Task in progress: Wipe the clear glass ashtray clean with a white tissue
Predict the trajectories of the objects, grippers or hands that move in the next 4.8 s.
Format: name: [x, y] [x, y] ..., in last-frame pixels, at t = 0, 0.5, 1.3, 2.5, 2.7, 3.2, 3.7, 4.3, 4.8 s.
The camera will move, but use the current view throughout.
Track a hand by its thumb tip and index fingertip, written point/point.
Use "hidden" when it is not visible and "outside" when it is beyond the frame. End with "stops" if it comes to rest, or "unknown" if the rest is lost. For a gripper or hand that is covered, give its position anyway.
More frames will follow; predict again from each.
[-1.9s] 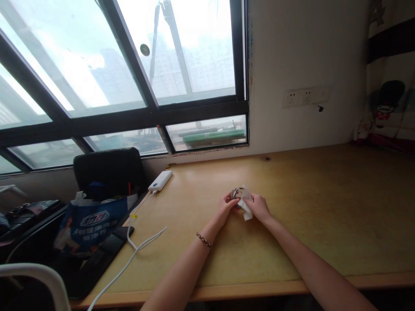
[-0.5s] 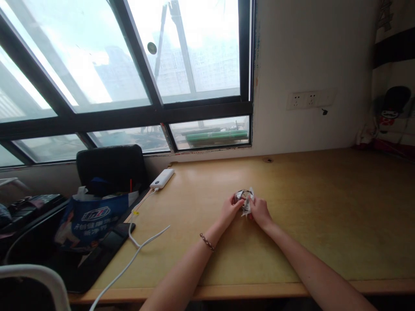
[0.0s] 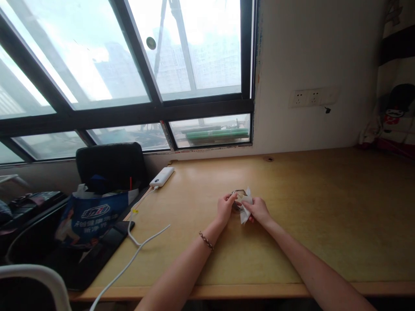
clear glass ashtray: [241, 200] [244, 196] [245, 209] [247, 196] [246, 197] [246, 201] [236, 198] [242, 196] [255, 208]
white tissue: [246, 208] [248, 206] [245, 199] [253, 197] [254, 193] [250, 201] [245, 193] [245, 184] [247, 192]
left hand: [236, 193]/[238, 199] [246, 202]/[247, 199] [244, 206]/[248, 208] [251, 208]/[248, 195] [251, 205]/[247, 192] [238, 194]/[250, 197] [238, 195]/[240, 190] [237, 193]/[244, 190] [240, 194]/[244, 199]
right hand: [242, 200]/[243, 207] [248, 196]/[247, 203] [248, 200]/[247, 200] [253, 192]/[250, 193] [257, 194]/[253, 188] [254, 200]/[249, 190] [246, 201]/[242, 185] [253, 189]/[244, 188] [256, 189]/[248, 197]

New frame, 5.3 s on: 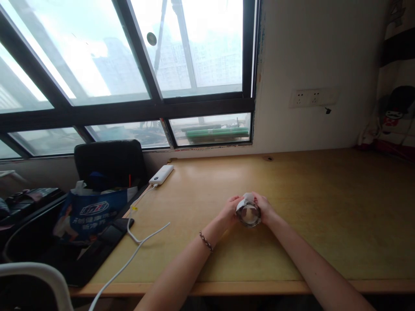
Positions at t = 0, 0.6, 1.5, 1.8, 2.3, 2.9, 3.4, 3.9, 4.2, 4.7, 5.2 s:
clear glass ashtray: [248, 213] [244, 201] [246, 198] [247, 195] [253, 191] [256, 192] [251, 200] [249, 196] [253, 191] [253, 192] [249, 194]
white tissue: [248, 200] [235, 195] [235, 194] [240, 205] [252, 189] [253, 192] [248, 190] [241, 204] [248, 212] [251, 192] [245, 194]
left hand: [245, 199]/[247, 201] [239, 194]/[241, 190] [236, 191]/[241, 191] [239, 197]/[239, 187] [240, 207]/[253, 191] [249, 213]/[261, 198] [247, 207]/[258, 195] [240, 202]/[247, 193] [247, 209]/[253, 200] [244, 214]/[254, 194] [241, 207]/[246, 189]

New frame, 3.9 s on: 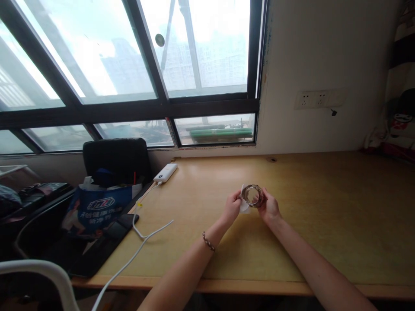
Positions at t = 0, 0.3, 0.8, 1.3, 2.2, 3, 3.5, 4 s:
white tissue: [244, 204] [252, 212] [255, 192] [248, 194] [249, 213] [240, 201] [247, 192] [241, 194]
left hand: [243, 201]/[250, 193] [251, 208]/[257, 200] [247, 214]/[258, 194] [244, 207]/[250, 189] [244, 194]/[250, 194] [241, 191]/[240, 186] [248, 199]/[252, 191] [247, 197]/[252, 203]
right hand: [262, 188]/[262, 193] [269, 185]/[267, 193] [267, 186]/[264, 190] [259, 187]/[258, 195] [245, 202]/[247, 202] [246, 204]/[252, 182] [248, 200]/[258, 182] [246, 201]/[255, 184]

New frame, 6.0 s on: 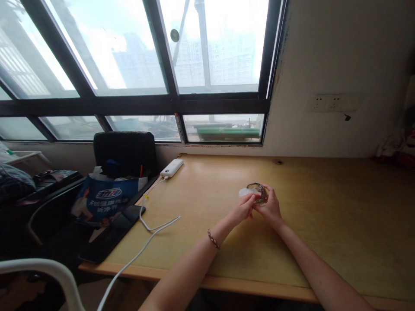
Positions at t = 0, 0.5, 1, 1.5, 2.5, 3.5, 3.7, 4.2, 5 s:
clear glass ashtray: [257, 194] [257, 194] [257, 194] [261, 190] [259, 191] [270, 192] [272, 194] [265, 203] [274, 195]
white tissue: [246, 194] [240, 188] [238, 188] [251, 191] [233, 185] [250, 193] [250, 192] [247, 189] [255, 198]
left hand: [256, 197]/[263, 198] [251, 199]/[256, 200] [252, 200]/[252, 198] [255, 197]/[262, 197] [250, 193]/[252, 183] [270, 219]/[269, 195] [269, 217]/[269, 195] [260, 206]/[267, 194] [266, 221]/[275, 206]

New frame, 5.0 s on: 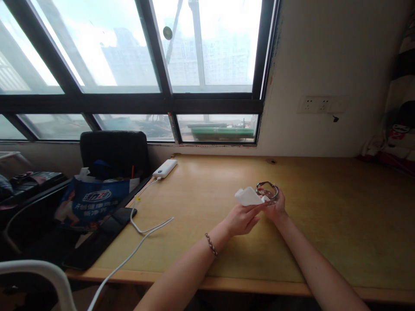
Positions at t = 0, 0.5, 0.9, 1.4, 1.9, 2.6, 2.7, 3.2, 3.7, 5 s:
clear glass ashtray: [267, 194] [273, 195] [270, 196] [263, 202] [258, 206] [261, 200] [261, 199] [264, 191] [251, 194] [299, 175]
white tissue: [248, 197] [247, 197] [245, 195] [242, 191] [245, 190] [241, 189] [241, 189] [250, 208] [248, 205] [247, 203]
left hand: [259, 220]/[267, 205] [260, 222]/[265, 203] [261, 223]/[262, 199] [257, 215]/[259, 194] [252, 205]/[256, 190] [251, 204]/[254, 189] [249, 202]/[253, 188] [245, 193]/[254, 201] [244, 193]/[249, 197] [247, 195]/[248, 198]
right hand: [275, 185]/[261, 190] [282, 182]/[264, 185] [276, 183]/[262, 188] [266, 188]/[255, 197] [261, 192]/[251, 201] [266, 188]/[255, 194] [267, 187]/[256, 193] [273, 184]/[261, 185] [262, 188]/[258, 183] [298, 178]/[298, 178]

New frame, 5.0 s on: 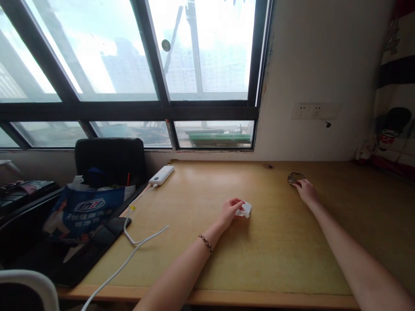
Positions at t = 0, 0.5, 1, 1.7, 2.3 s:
white tissue: [244, 210] [245, 209] [243, 207] [253, 214] [253, 207]
left hand: [244, 201]/[245, 204] [244, 201]/[245, 205] [239, 200]/[240, 196] [246, 206]/[247, 209] [241, 201]/[242, 206]
right hand: [294, 183]/[295, 183] [293, 185]/[293, 184] [274, 188]/[275, 180] [256, 203]/[254, 208] [264, 197]/[263, 198]

